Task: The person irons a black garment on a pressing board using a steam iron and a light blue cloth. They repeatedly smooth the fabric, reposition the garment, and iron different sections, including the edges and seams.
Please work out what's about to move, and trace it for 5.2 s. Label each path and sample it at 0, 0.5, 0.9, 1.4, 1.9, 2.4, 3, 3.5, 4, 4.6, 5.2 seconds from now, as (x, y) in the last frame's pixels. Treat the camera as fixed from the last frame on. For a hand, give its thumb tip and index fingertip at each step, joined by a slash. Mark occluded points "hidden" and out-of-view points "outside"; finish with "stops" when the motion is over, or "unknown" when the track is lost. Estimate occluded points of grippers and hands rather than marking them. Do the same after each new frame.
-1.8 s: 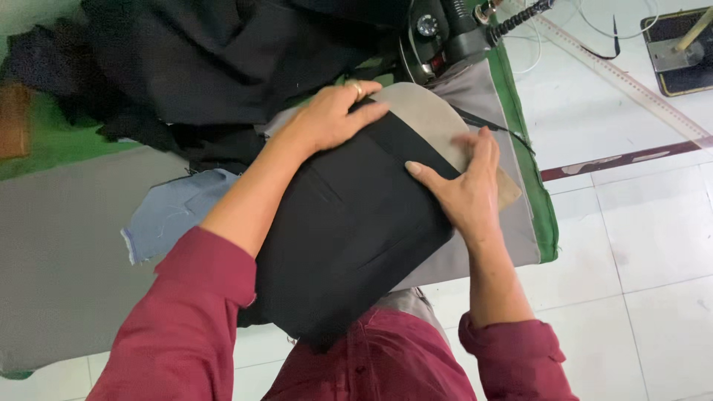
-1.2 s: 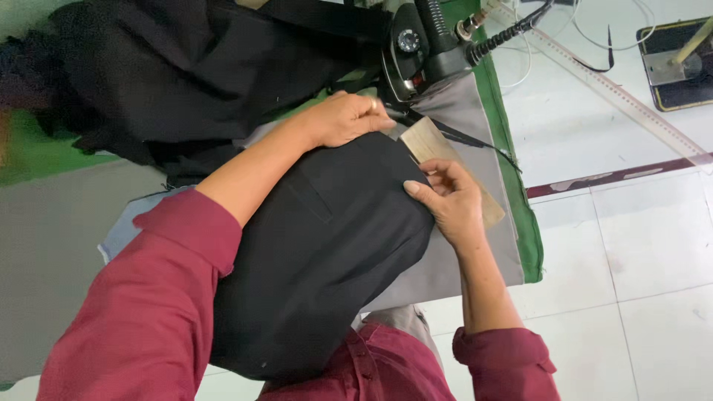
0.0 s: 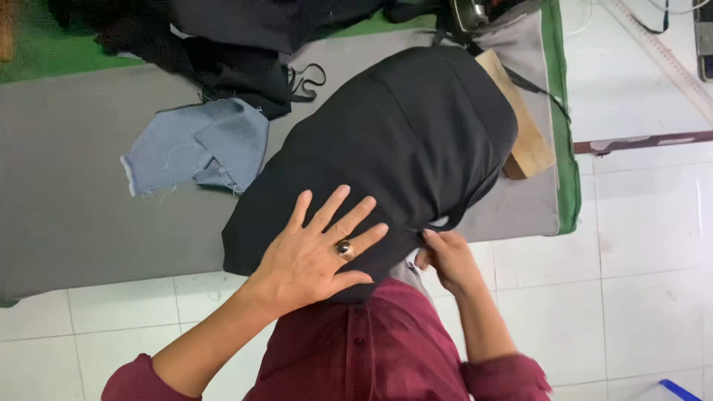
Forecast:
black garment with welt pocket: (379, 173) (365, 171) (372, 170) (372, 167) (353, 182) (346, 189) (366, 174) (350, 175) (306, 205) (220, 212) (361, 175)
left hand: (367, 286)/(385, 233) (368, 282)/(369, 245) (384, 243)/(364, 169) (315, 266)/(285, 208) (210, 280)/(219, 283) (203, 263)/(205, 282) (241, 191)/(231, 171) (217, 169)/(224, 185) (208, 207)/(202, 180) (109, 146)/(85, 166) (378, 24)/(346, 22)
right hand: (424, 236)/(418, 252) (507, 123)/(508, 115) (469, 75)/(490, 88) (467, 45)/(479, 56) (345, 81)/(353, 78) (355, 81)/(367, 80) (465, 52)/(489, 43) (461, 129)/(508, 119) (430, 214)/(465, 224) (350, 250)/(384, 254) (477, 186)/(492, 207)

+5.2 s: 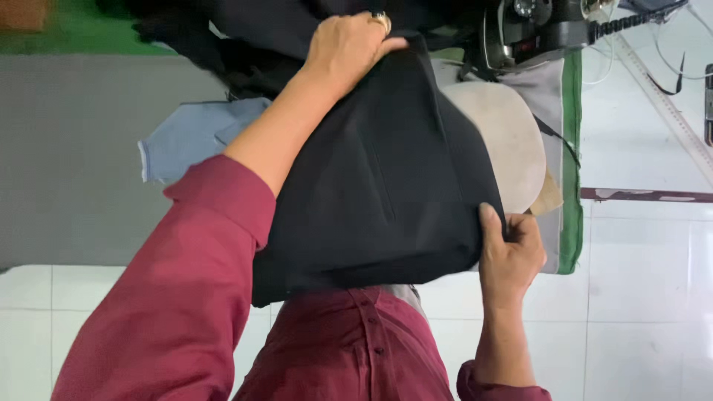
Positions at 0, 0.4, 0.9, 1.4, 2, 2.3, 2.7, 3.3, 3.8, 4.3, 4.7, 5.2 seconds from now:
black garment with welt pocket: (373, 189) (368, 200) (365, 203) (410, 187) (425, 182) (430, 184) (425, 183) (404, 173) (388, 178) (393, 178) (381, 197) (415, 185)
left hand: (409, 49)/(378, 43) (394, 97)/(449, 93) (449, 61)/(391, 60) (518, 78)/(462, 71) (551, 71)/(495, 63) (505, 55)/(484, 42) (419, 249)/(424, 161) (435, 257)/(473, 234) (291, 333)/(303, 321) (261, 255)/(259, 260) (252, 219)/(245, 206) (393, 187)/(392, 148)
right hand: (485, 215)/(497, 237) (467, 193)/(479, 199) (468, 194)/(482, 206) (483, 229)/(496, 238) (532, 210)/(525, 221) (514, 221)/(528, 204) (547, 217)/(518, 212) (504, 128)/(538, 88) (516, 121)/(540, 89) (342, 193)/(363, 130) (342, 191)/(364, 128) (413, 216)/(440, 168)

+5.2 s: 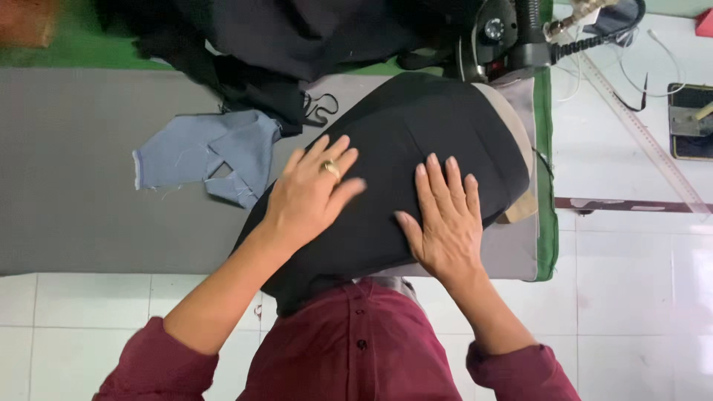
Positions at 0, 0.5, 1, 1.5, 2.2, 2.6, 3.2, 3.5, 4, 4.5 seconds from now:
black garment with welt pocket: (390, 187) (411, 188) (398, 187) (387, 184) (388, 183) (386, 179) (370, 183) stops
light blue cloth: (209, 154) (209, 154) (209, 154) (209, 154) (209, 154) (209, 154) (242, 176) (255, 297) (512, 326) (339, 216)
left hand: (372, 190)/(372, 154) (467, 83)/(443, 93) (440, 207)/(438, 141) (413, 254)/(450, 237) (364, 250)/(368, 227) (269, 208)/(265, 192) (204, 185)/(210, 176) (275, 307)/(286, 267) (339, 343)/(336, 339) (230, 233)/(224, 223)
right hand: (392, 219)/(417, 173) (406, 219)/(424, 179) (457, 152)/(471, 111) (465, 167)/(473, 117) (465, 153)/(481, 115) (350, 201)/(359, 145) (286, 230)/(305, 141) (288, 341)/(263, 308) (629, 320)/(634, 303) (478, 147)/(494, 165)

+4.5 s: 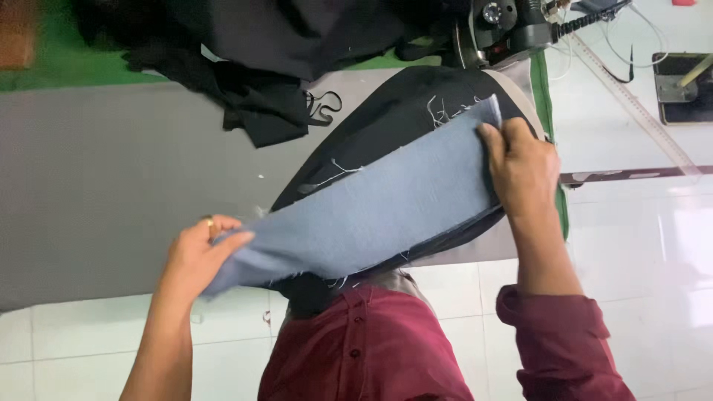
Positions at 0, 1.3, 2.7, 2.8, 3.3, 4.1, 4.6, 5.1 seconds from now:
light blue cloth: (368, 212) (389, 259) stops
black steam iron: (501, 31) (526, 67) (414, 217) (431, 212) (466, 204) (432, 166) (367, 216) (456, 224)
left hand: (248, 241)/(240, 232) (521, 247)/(524, 226) (477, 227)/(501, 207) (481, 233)/(498, 210) (403, 276)/(336, 227) (389, 231)/(322, 202) (428, 256)/(440, 237) (386, 298)/(386, 305)
right hand: (488, 131)/(504, 148) (509, 94)/(522, 56) (401, 294)/(403, 222) (421, 288)/(424, 218) (464, 256)/(472, 204) (377, 182)/(424, 157) (322, 280)/(355, 216) (458, 302)/(457, 249)

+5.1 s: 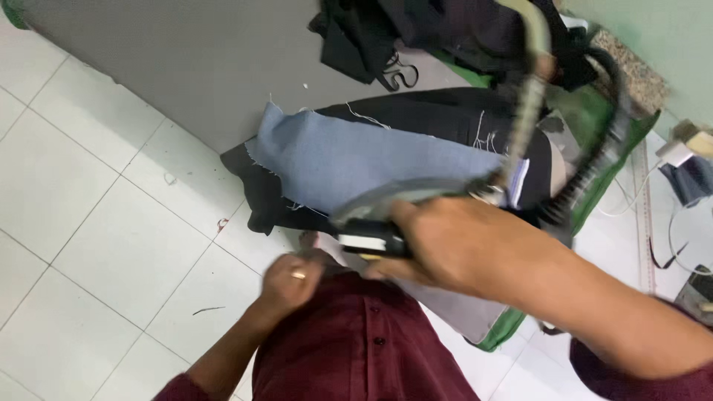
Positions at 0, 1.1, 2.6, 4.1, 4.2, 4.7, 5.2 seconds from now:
black garment with welt pocket: (396, 162) (396, 162) (396, 162) (396, 162) (396, 162) (396, 162) (417, 141)
light blue cloth: (373, 165) (346, 168) (355, 161) outside (255, 24) (294, 56) (294, 56)
black steam iron: (423, 228) (453, 175) (476, 211) (640, 139) (616, 127) (612, 111) (597, 112)
left hand: (322, 259)/(317, 263) (251, 143)/(238, 134) (280, 122)/(276, 102) (179, 32)/(185, 20) (203, 15)/(203, 23) (265, 116)/(266, 110) (253, 143)/(254, 149)
right hand: (370, 279)/(406, 242) (407, 140)/(462, 151) (442, 215)/(472, 205) (695, 89)/(672, 128) (668, 74)/(654, 118) (666, 47)/(688, 63) (535, 206)/(549, 216)

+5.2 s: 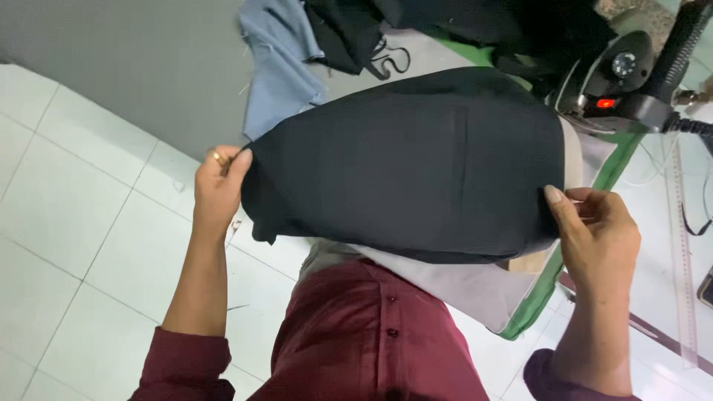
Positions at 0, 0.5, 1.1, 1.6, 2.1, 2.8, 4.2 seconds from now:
black garment with welt pocket: (407, 169) (390, 158) (396, 180) (397, 174) (387, 182) (372, 175) (384, 182)
light blue cloth: (278, 69) (278, 69) (278, 69) (278, 69) (278, 69) (278, 69) (134, 232)
left hand: (246, 160)/(248, 165) (237, 91)/(228, 91) (364, 225)/(370, 193) (412, 244)/(431, 198) (409, 238)/(405, 213) (272, 231)/(280, 194) unknown
right hand: (555, 196)/(571, 204) (589, 117)/(594, 148) (517, 204)/(565, 179) (476, 263)/(472, 239) (449, 247)/(452, 234) (404, 176)/(423, 130) (278, 339)/(286, 335)

